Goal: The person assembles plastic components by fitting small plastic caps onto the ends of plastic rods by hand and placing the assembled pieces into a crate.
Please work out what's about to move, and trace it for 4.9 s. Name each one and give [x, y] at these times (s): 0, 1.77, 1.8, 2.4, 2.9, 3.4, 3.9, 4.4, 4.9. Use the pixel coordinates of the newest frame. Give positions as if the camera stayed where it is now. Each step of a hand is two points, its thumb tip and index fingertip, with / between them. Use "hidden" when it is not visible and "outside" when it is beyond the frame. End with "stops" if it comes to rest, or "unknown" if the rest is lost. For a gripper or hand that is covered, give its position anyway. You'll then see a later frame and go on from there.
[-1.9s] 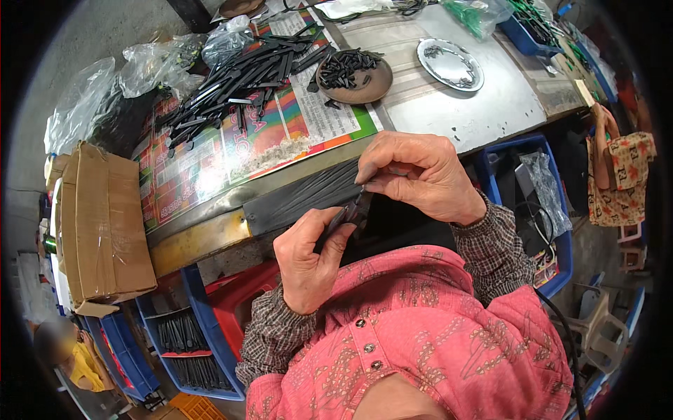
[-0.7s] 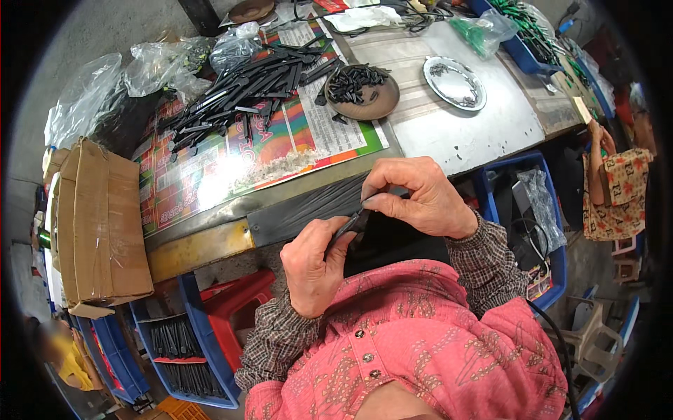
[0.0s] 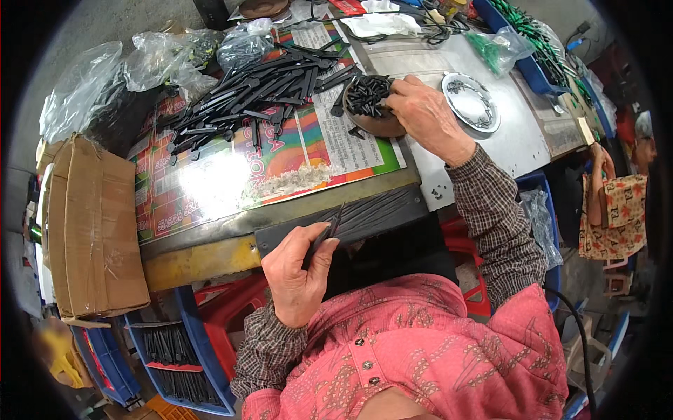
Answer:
bunch of black plastic rods: [322, 238] [347, 259] [347, 259] [347, 258] [343, 255] [335, 256] stops
left hand: [332, 237]/[325, 229] [361, 264]/[357, 255] [361, 264]/[357, 254] [358, 259]/[353, 248] [353, 256]/[347, 245] [349, 256]/[344, 245] stops
right hand: [401, 107]/[396, 105] [376, 242]/[376, 233] [375, 243]/[376, 234] [367, 236]/[367, 230] [359, 236]/[361, 231] [356, 238]/[353, 227] [355, 234]/[354, 226] stops

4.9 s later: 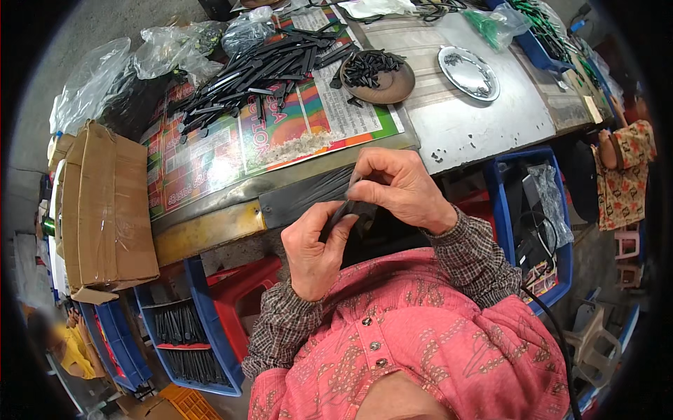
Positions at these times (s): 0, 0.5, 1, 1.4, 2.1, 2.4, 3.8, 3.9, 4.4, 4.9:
bunch of black plastic rods: [336, 217] [334, 215] [334, 212] [335, 212] [329, 212] [327, 212] [291, 204] [291, 202] [276, 198] [249, 160]
left hand: [348, 217]/[341, 209] [347, 214]/[341, 206] [348, 215]/[340, 206] [346, 215]/[337, 205] [344, 214]/[333, 207] [344, 211]/[334, 206] [311, 191]/[321, 193] [310, 190]/[321, 194] [299, 184]/[304, 187] [263, 152]/[257, 149]
right hand: [349, 193]/[352, 189] [346, 191]/[346, 184] [347, 188]/[347, 184] [346, 188]/[347, 184] [342, 185]/[346, 183] [342, 185]/[345, 183] [473, 97]/[471, 93] [485, 92]/[482, 88] [482, 86]/[481, 90] [487, 81]/[485, 81]

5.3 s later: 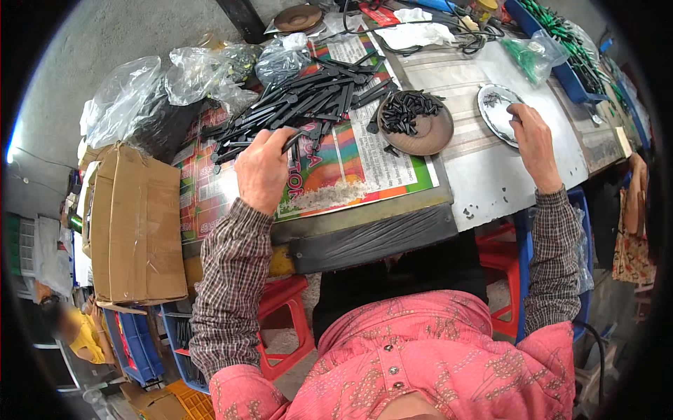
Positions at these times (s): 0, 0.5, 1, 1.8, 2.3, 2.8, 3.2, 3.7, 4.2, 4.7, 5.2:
bunch of black plastic rods: [291, 142] [300, 139] [295, 161] [360, 256] [368, 268] [366, 266] [364, 258] [349, 246] [348, 247] [353, 257] [366, 268]
small black plastic cap: hidden hidden hidden hidden hidden hidden hidden hidden hidden [406, 194] [397, 240]
left hand: [286, 146]/[287, 132] [292, 146]/[299, 131] [300, 170]/[297, 159] [378, 258]/[372, 248] [385, 274]/[379, 260] [385, 268]/[376, 256] [379, 263]/[369, 249] [364, 248]/[355, 237] [362, 248]/[353, 238] [368, 257]/[362, 248] [381, 271]/[371, 260]
right hand: [517, 121]/[514, 110] [492, 137]/[490, 131] [470, 166]/[467, 158] [401, 224]/[398, 221] [404, 233]/[400, 228] [393, 238]/[392, 232] [387, 230]/[384, 224] [425, 133]/[423, 125] [425, 124]/[423, 122] [415, 197]/[411, 184] [404, 238]/[400, 225]

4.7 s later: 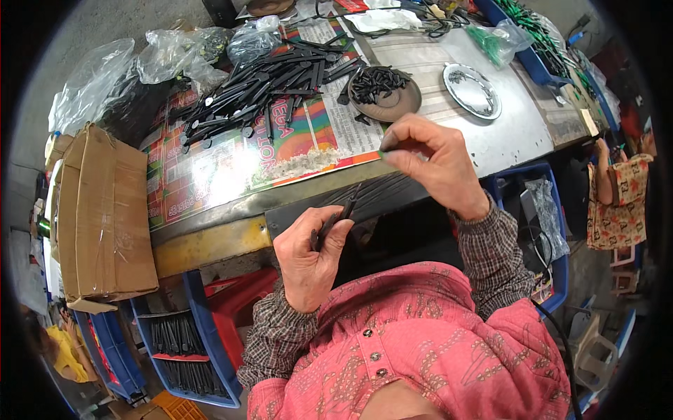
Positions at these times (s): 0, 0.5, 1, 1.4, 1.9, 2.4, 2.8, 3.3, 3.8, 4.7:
bunch of black plastic rods: [331, 223] [346, 232] [348, 231] [344, 233] [339, 233] [337, 231] [337, 231] [336, 230] [338, 229] [334, 222]
small black plastic cap: [382, 154] [379, 195] [371, 205] hidden hidden hidden hidden hidden hidden hidden
left hand: [348, 220]/[340, 213] [362, 234]/[350, 224] [366, 233]/[355, 225] [364, 232]/[352, 224] [359, 233]/[351, 226] [361, 230]/[349, 225] [361, 230]/[349, 226] [360, 230]/[349, 226] [359, 229]/[349, 224] [355, 220]/[346, 217]
right hand: [391, 156]/[386, 144] [386, 192]/[380, 179] [378, 210]/[375, 196] [367, 213]/[369, 198] [362, 208]/[364, 199] [362, 206]/[364, 195] [361, 206]/[362, 198] [362, 200]/[365, 197] [361, 204]/[364, 198] [353, 194]/[358, 189]

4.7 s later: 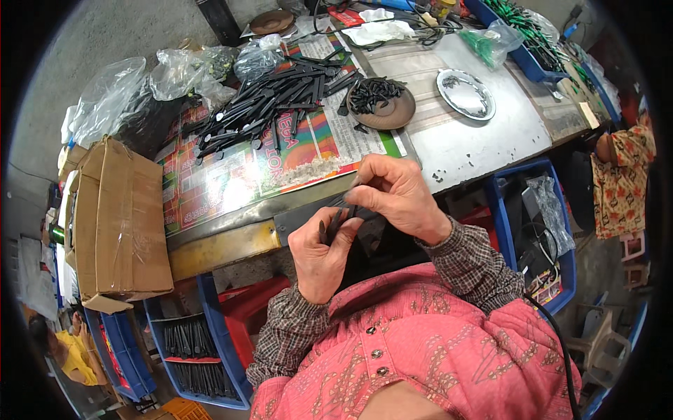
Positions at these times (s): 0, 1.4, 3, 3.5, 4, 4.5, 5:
bunch of black plastic rods: [335, 224] [332, 225] [255, 183] [271, 141] [285, 150] [282, 157] [288, 161]
left hand: [354, 221]/[346, 219] [352, 223]/[340, 222] [263, 179]/[265, 181] [263, 149]/[270, 128] [268, 150]/[278, 139] [270, 163]/[282, 146] [290, 164]/[292, 149]
right hand: [349, 196]/[354, 192] [347, 196]/[350, 196] [361, 179]/[360, 178] [356, 187]/[357, 184] [401, 155]/[401, 149] [473, 109]/[471, 107] [465, 106]/[464, 106]

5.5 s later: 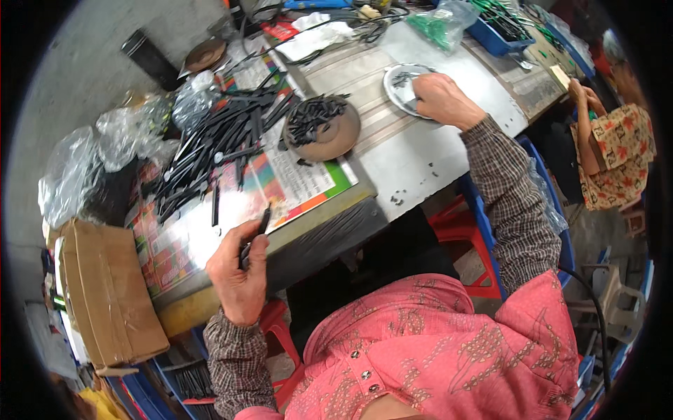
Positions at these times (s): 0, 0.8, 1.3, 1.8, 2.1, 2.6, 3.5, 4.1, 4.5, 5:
bunch of black plastic rods: [253, 239] [306, 281] [307, 288] [311, 291] [310, 285] [307, 282] [292, 276] [303, 285] stops
small black plastic cap: hidden hidden hidden hidden hidden hidden hidden [310, 240] [308, 247] [311, 259]
left hand: [262, 234]/[257, 226] [315, 277]/[306, 266] [315, 279]/[308, 270] [313, 279]/[307, 269] [311, 284]/[306, 265] [309, 279]/[302, 263] [299, 272]/[288, 261] [312, 279]/[302, 270] [315, 284]/[304, 273] [320, 283]/[309, 274]
right hand: [430, 100]/[430, 95] [342, 246]/[327, 247] [332, 256]/[317, 252] [335, 253]/[323, 252] [327, 251]/[318, 245] [320, 245]/[318, 239] [340, 121]/[339, 114] [316, 239]/[306, 228] [314, 247]/[302, 233] [317, 261]/[306, 250]

